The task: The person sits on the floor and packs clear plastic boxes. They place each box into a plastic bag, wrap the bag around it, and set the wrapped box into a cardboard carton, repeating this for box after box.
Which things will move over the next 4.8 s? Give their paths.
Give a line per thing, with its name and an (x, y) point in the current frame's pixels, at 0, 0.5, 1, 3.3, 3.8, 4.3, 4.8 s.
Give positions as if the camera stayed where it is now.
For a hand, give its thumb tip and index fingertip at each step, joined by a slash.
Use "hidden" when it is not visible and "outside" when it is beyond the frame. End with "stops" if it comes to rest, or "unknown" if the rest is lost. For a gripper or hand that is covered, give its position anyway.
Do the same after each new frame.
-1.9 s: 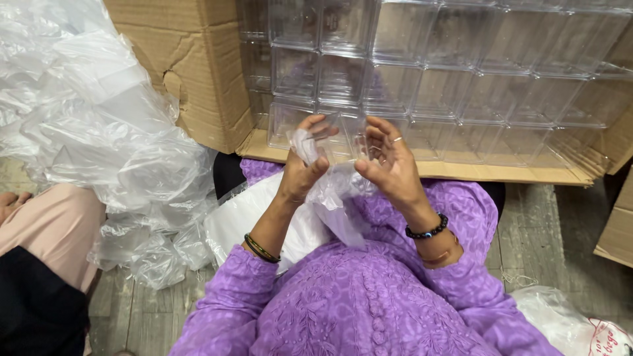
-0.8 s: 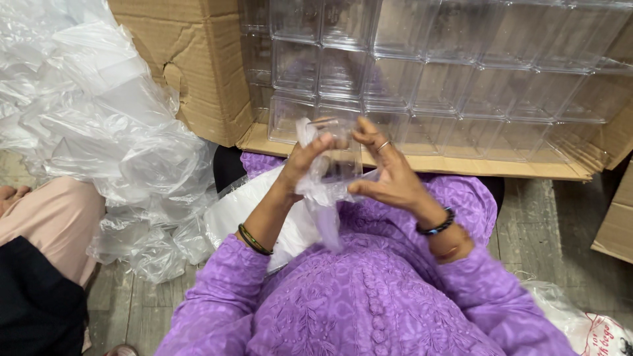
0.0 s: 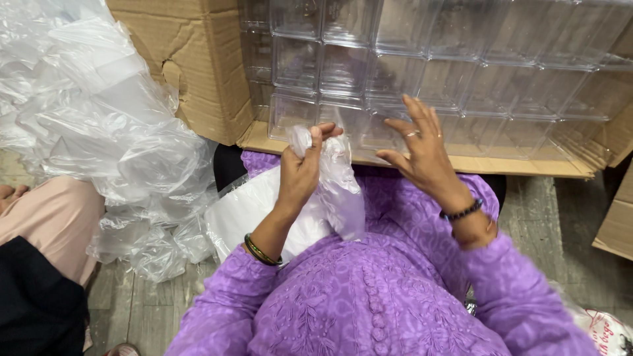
bunch of thin plastic bags: (334, 180) (334, 186) (342, 194) (164, 153) (330, 194) (334, 201) (329, 207)
thin clear plastic bag: hidden hidden (353, 201) (68, 99) (68, 99) hidden hidden
left hand: (315, 133)/(331, 128) (336, 155)/(335, 151) (341, 156)/(339, 167) (117, 127)/(113, 123) (319, 161)/(329, 153) (332, 176)/(324, 182) (326, 175)/(321, 185)
right hand: (374, 154)/(385, 121) (362, 158)/(358, 152) (368, 163)/(365, 159) unknown

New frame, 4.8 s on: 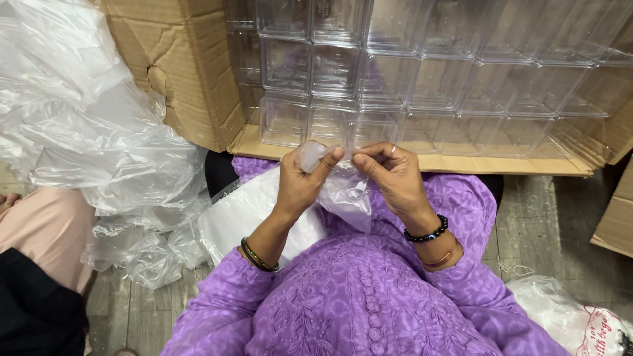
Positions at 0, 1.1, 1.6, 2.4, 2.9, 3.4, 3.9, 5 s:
bunch of thin plastic bags: (341, 186) (325, 227) (339, 183) (337, 202) (321, 232) (119, 79) (73, 112) (309, 183)
thin clear plastic bag: hidden (432, 262) (360, 156) (354, 174) (347, 223) (94, 64) (73, 95) (73, 95)
left hand: (338, 152)/(331, 163) (309, 184)/(312, 196) (335, 129)/(335, 120) (330, 148)/(337, 153) (317, 216)/(332, 206) (46, 17)/(41, 14) (22, 43)/(43, 44) (305, 153)/(305, 146)
right hand: (360, 160)/(356, 153) (388, 185)/(384, 183) (395, 131)/(388, 132) (384, 147)/(383, 146) (349, 195)/(344, 192) (342, 238)/(339, 240) (341, 222)/(343, 217) (334, 147)/(332, 147)

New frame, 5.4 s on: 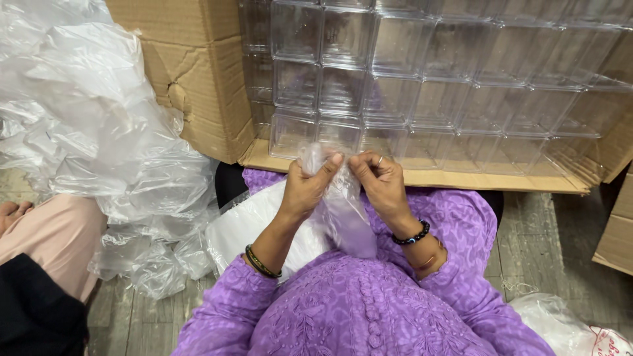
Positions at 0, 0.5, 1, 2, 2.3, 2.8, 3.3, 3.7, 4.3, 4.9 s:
clear plastic box: hidden hidden hidden hidden hidden hidden (479, 24) (489, 14) (342, 165) (342, 170)
bunch of thin plastic bags: (341, 198) (324, 223) (339, 111) (335, 175) (309, 251) (69, 121) (124, 149) (312, 190) (319, 205) (319, 211)
thin clear plastic bag: hidden (348, 209) (374, 73) (365, 120) (402, 204) (68, 39) (50, 24) (50, 24) hidden hidden
left hand: (336, 158)/(337, 163) (320, 166)/(331, 174) (357, 18)/(356, 19) (346, 114)/(350, 100) (362, 183)/(370, 180) (43, 14)/(23, 39) (86, 93)/(101, 93) (304, 132)/(320, 126) (345, 181)/(339, 131) (350, 202)/(347, 146)
right hand: (355, 160)/(351, 166) (377, 158)/(375, 160) (420, 35)/(423, 27) (399, 112)/(393, 108) (378, 142)/(371, 141) (449, 62)/(499, 24) (443, 43)/outside (452, 34)/outside (347, 192)/(363, 138) (351, 208)/(372, 148)

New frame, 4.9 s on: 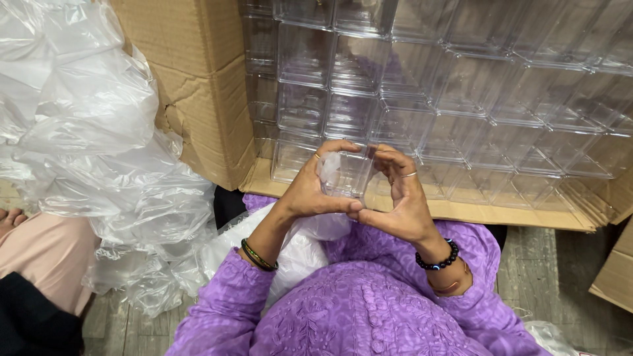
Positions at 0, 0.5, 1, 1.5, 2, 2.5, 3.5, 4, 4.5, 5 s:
clear plastic box: (349, 175) (346, 174) (354, 188) (348, 176) (337, 189) (351, 190) (378, 145) stops
bunch of thin plastic bags: (324, 216) (324, 215) (312, 240) (330, 223) (325, 231) (318, 234) (333, 212) (336, 207) (340, 205) (321, 218)
left hand: (356, 208)/(354, 149) (352, 199)/(352, 147) (340, 156)/(361, 159) (358, 203)/(352, 143) (348, 197)/(338, 151) (342, 172)/(348, 151) (326, 141)/(340, 131) (339, 162)/(330, 170) (340, 178)/(345, 170) (324, 161)/(332, 161)
right hand: (356, 213)/(380, 154) (352, 208)/(374, 162) (357, 223)/(364, 170) (362, 212)/(371, 161) (348, 229)/(358, 171) (359, 216)/(366, 167) (349, 180)/(356, 152) (368, 164)/(366, 163) (372, 175)/(371, 173) (393, 189)/(392, 181)

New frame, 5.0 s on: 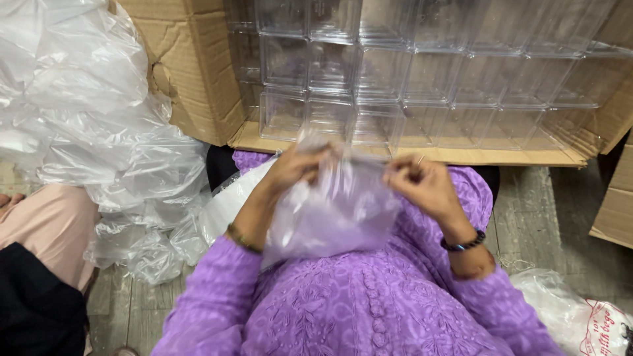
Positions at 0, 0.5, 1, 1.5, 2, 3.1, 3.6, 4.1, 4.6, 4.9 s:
bunch of thin plastic bags: (326, 208) (356, 197) (318, 223) (142, 155) (70, 126) (315, 175) (307, 185) (317, 193) (314, 199) (307, 204)
thin clear plastic bag: (361, 198) (368, 104) (352, 193) (84, 71) (78, 61) (92, 60) (92, 60) hidden hidden hidden
left hand: (326, 150)/(333, 150) (353, 123)/(352, 125) (329, 153)/(343, 153) (33, 54)/(64, 75) (51, 27)/(37, 51) (276, 117)/(294, 109) (312, 133)/(313, 121) (329, 143)/(320, 126) (333, 147)/(329, 134) (338, 148)/(334, 141)
right hand: (397, 173)/(395, 166) (408, 125)/(404, 130) (385, 134)/(369, 134) (344, 131)/(360, 96) (331, 93)/(348, 42) (318, 177)/(329, 147) (360, 150)/(345, 115) (351, 141)/(352, 132) (359, 139)/(357, 135) (364, 137)/(362, 138)

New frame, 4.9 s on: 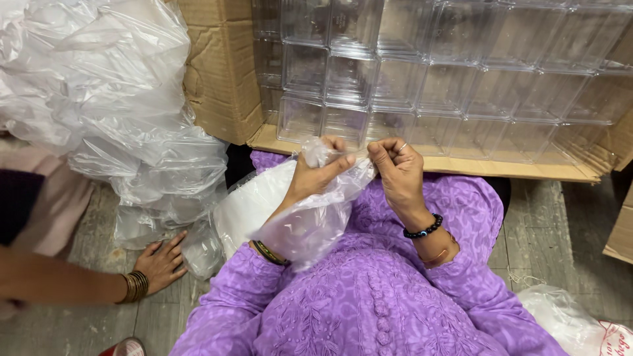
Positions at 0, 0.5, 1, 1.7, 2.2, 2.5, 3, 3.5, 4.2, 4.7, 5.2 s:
clear plastic box: hidden hidden hidden hidden hidden hidden (404, 83) (405, 84) (351, 158) (346, 158) (344, 166)
bunch of thin plastic bags: (315, 210) (315, 210) (297, 164) (310, 167) (320, 191) (314, 239) hidden hidden (324, 172) (318, 163) (314, 169)
thin clear plastic bag: hidden hidden (337, 139) (346, 117) (346, 157) (365, 202) (115, 44) (111, 66) (111, 66) hidden hidden
left hand: (349, 156)/(345, 149) (348, 151)/(341, 165) (298, 120)/(311, 117) (317, 108)/(321, 116) (309, 136)/(324, 134) (335, 182)/(351, 181) outside unknown
right hand: (375, 147)/(373, 148) (371, 152)/(367, 159) (379, 127)/(378, 119) (386, 106)/(384, 114) (382, 132)/(371, 129) (359, 137)/(350, 137) (389, 117)/(394, 108) (389, 109)/(411, 61) (369, 185)/(381, 130) (354, 190)/(377, 132) (351, 200)/(370, 141)

